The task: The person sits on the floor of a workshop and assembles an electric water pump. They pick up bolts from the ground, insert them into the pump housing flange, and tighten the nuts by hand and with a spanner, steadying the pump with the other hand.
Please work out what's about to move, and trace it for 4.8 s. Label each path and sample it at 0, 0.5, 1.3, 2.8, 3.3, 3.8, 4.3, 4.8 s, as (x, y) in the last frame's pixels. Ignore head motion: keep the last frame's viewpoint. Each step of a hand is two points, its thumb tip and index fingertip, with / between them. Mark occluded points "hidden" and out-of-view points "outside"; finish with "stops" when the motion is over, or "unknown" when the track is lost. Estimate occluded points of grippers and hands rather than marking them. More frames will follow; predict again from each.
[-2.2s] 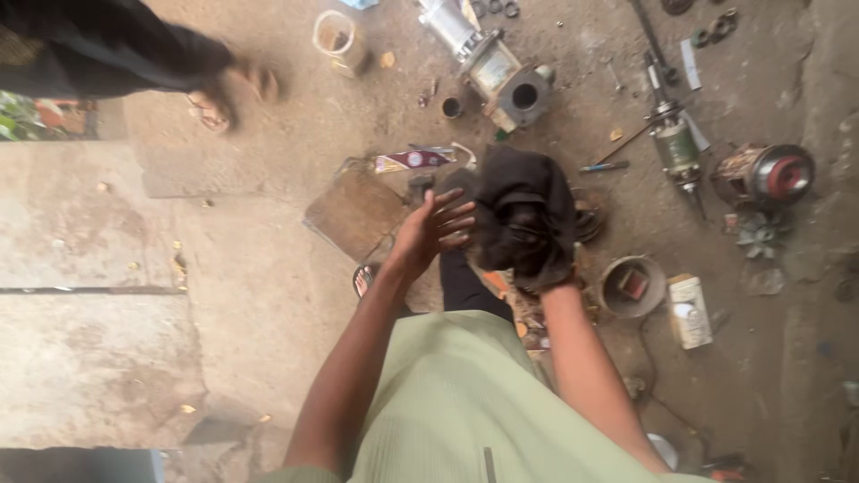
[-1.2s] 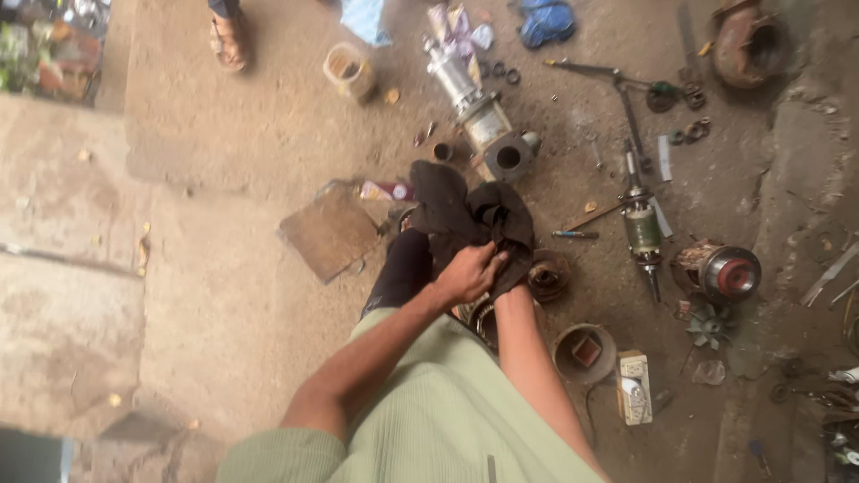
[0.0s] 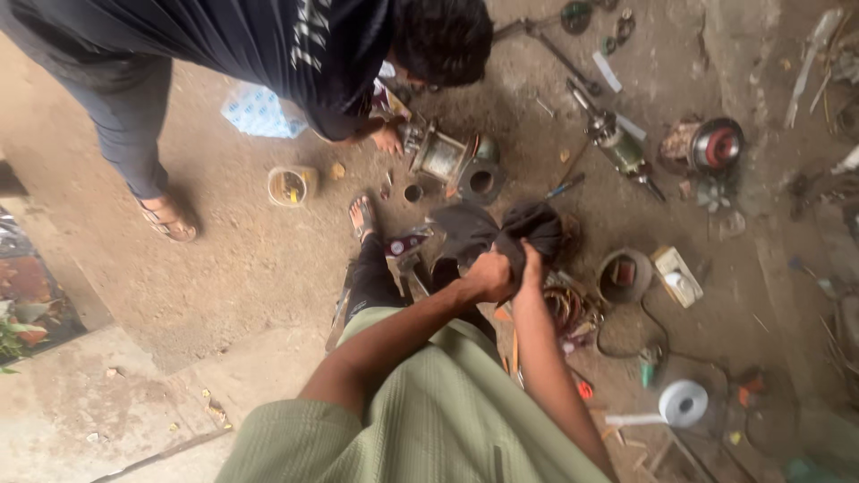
dark cloth rag: (497, 235) (496, 208) (475, 206) (477, 183) (371, 196) (292, 236) (259, 284) (294, 257)
left hand: (517, 278)/(513, 271) (528, 275)/(551, 260) (515, 299)/(517, 282) (469, 201)/(476, 187) (338, 195)/(345, 195) (235, 228)/(232, 226) (213, 266)/(186, 295) (319, 171)/(303, 169)
right hand: (523, 221)/(506, 225) (563, 210)/(558, 205) (523, 210)/(503, 209) (445, 220)/(449, 216) (354, 253)/(348, 247) (324, 233)/(325, 210) (482, 194)/(484, 215) (478, 203)/(475, 219)

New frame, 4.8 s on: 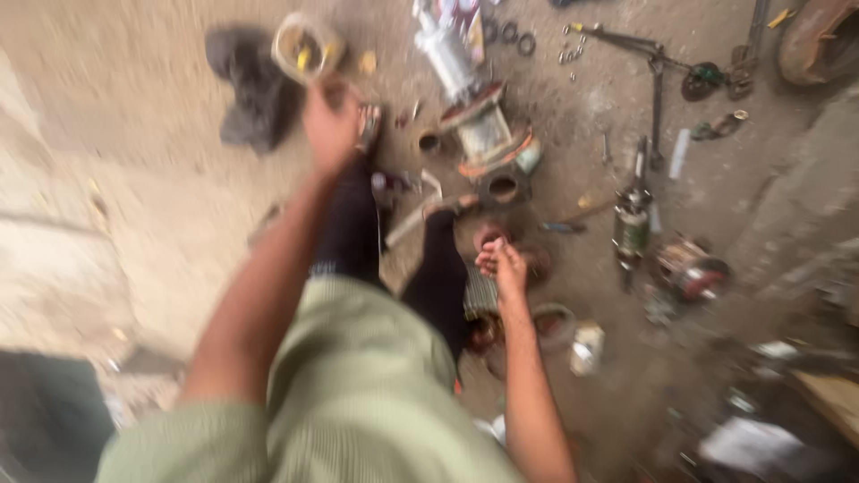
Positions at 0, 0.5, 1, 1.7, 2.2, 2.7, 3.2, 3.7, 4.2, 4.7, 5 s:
low metal-framed stool: (271, 225) (353, 240) (332, 253) (392, 213) (388, 224) (386, 235) stops
small steel hex nut: hidden hidden hidden hidden hidden hidden hidden (572, 107) (514, 190) (494, 205) (505, 166)
small steel hex nut: hidden hidden hidden hidden hidden hidden hidden hidden (512, 197) (494, 211) (539, 211)
left hand: (353, 76)/(336, 58) (418, 173)/(415, 165) (425, 130)/(422, 127) (540, 101)/(539, 88) (533, 113)/(540, 105) (453, 56)/(458, 42) (491, 55)/(488, 47) (495, 70)/(496, 55) (490, 183)/(502, 172) (484, 212)/(494, 207) (502, 168)/(509, 165)
right hand: (496, 225)/(481, 236) (359, 224)/(360, 219) (325, 225)/(330, 242) (384, 210)/(386, 217) (481, 211)/(482, 202) (564, 130)/(574, 124) (566, 111)/(570, 104) (568, 100)/(569, 98) (522, 192)/(518, 185) (506, 208)/(503, 202) (548, 208)/(550, 201)

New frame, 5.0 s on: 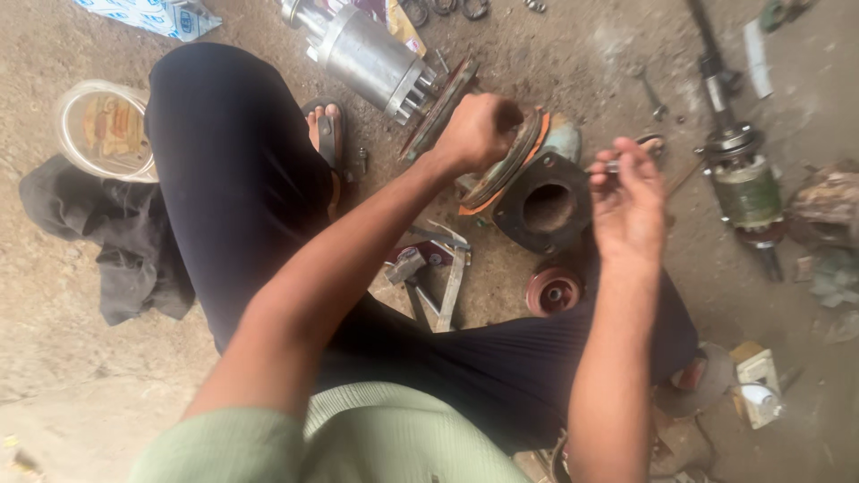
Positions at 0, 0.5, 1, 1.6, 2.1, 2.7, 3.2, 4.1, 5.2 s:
small steel hex nut: (514, 126) (506, 151) (508, 154) (509, 146) (512, 145) (513, 142) (509, 144) (515, 139) (505, 131)
small steel hex nut: (612, 166) (631, 181) (630, 185) (632, 188) (629, 189) (632, 190) (629, 189) (629, 186) (630, 197)
left hand: (510, 132)/(519, 121) (499, 155)/(515, 141) (498, 159)/(507, 157) (502, 149)/(515, 141) (500, 152)/(507, 141) (499, 164)/(507, 161) (486, 164)/(492, 158) (501, 157)/(499, 155) (489, 152)/(491, 150)
right hand: (629, 152)/(624, 139) (653, 172)/(647, 157) (652, 175)/(647, 162) (653, 178)/(649, 167) (648, 179)/(647, 164) (651, 179)/(650, 167) (650, 182)/(649, 164) (649, 178)/(647, 161) (646, 190)/(647, 172)

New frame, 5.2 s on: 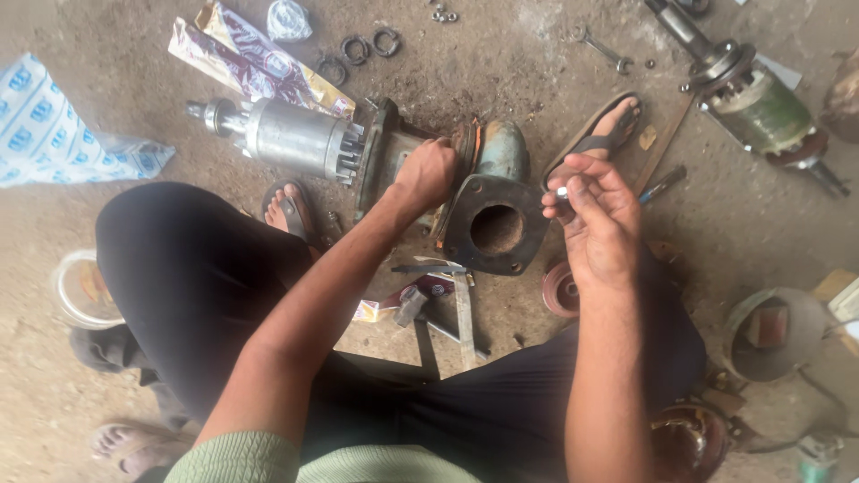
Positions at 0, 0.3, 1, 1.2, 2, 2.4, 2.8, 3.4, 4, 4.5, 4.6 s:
small steel hex nut: (562, 193) (558, 194) (552, 195) (536, 184) (438, 182) (439, 189) (432, 200) (448, 201) (440, 194) (446, 205) (445, 210)
left hand: (441, 174)/(443, 171) (448, 172)/(444, 165) (444, 173)/(446, 168) (444, 176)/(450, 170) (440, 193)/(440, 177) (438, 201)/(445, 184) (432, 202)/(437, 194) (449, 212)/(447, 207) (437, 211)/(440, 202) stops
right hand: (575, 182)/(572, 162) (572, 186)/(567, 170) (567, 184)/(559, 174) (552, 178)/(542, 167) (492, 164)/(489, 149) (519, 171)/(515, 152) (526, 177)/(525, 158) unknown

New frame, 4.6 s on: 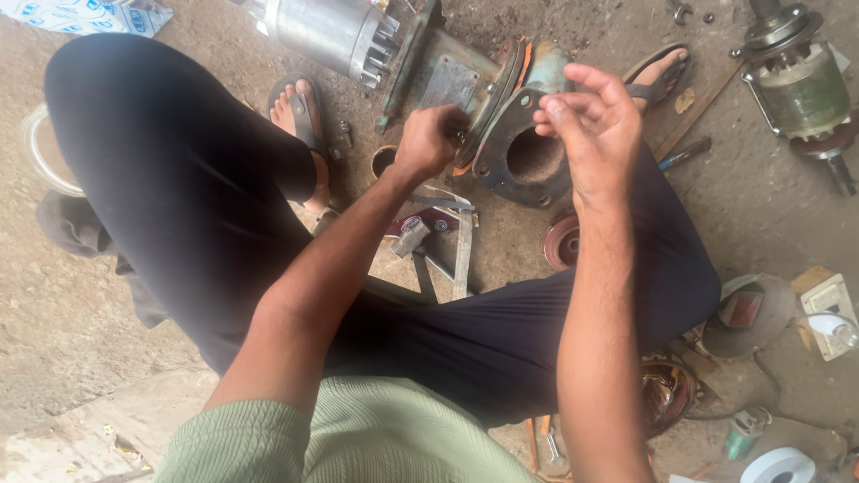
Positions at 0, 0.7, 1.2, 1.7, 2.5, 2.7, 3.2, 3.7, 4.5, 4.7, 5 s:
small steel hex nut: hidden hidden hidden hidden hidden hidden hidden (490, 89) (517, 57) (525, 68) (526, 76)
left hand: (452, 137)/(464, 123) (458, 128)/(459, 125) (464, 136)/(459, 135) (465, 137)/(464, 127) (454, 137)/(466, 133) (451, 137)/(466, 133) (456, 135)/(461, 133) (469, 122)/(466, 121) (516, 117)/(506, 85) stops
right hand: (553, 102)/(570, 70) (549, 101)/(560, 75) (546, 103)/(558, 76) (549, 103)/(562, 76) (547, 103)/(559, 77) (550, 104)/(563, 78) (550, 105)/(563, 79) (500, 116)/(497, 90) (512, 62)/(508, 53) (520, 76)/(521, 65) (522, 86)/(528, 68)

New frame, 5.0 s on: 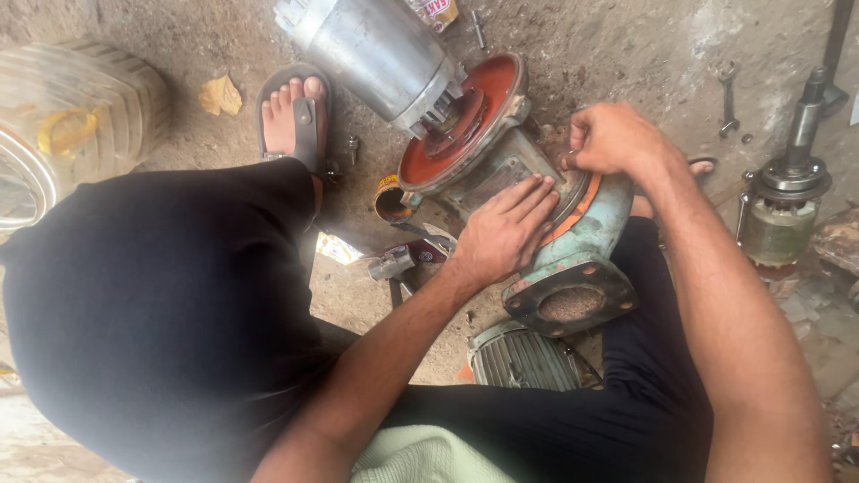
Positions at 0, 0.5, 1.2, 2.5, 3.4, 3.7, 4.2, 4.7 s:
right hand: (563, 166)/(575, 147) (555, 163)/(565, 146) (553, 163)/(563, 152) (566, 158)/(557, 147) (551, 162)/(558, 147) (557, 151)/(554, 148) (554, 163)/(559, 152) (580, 124)/(590, 122)

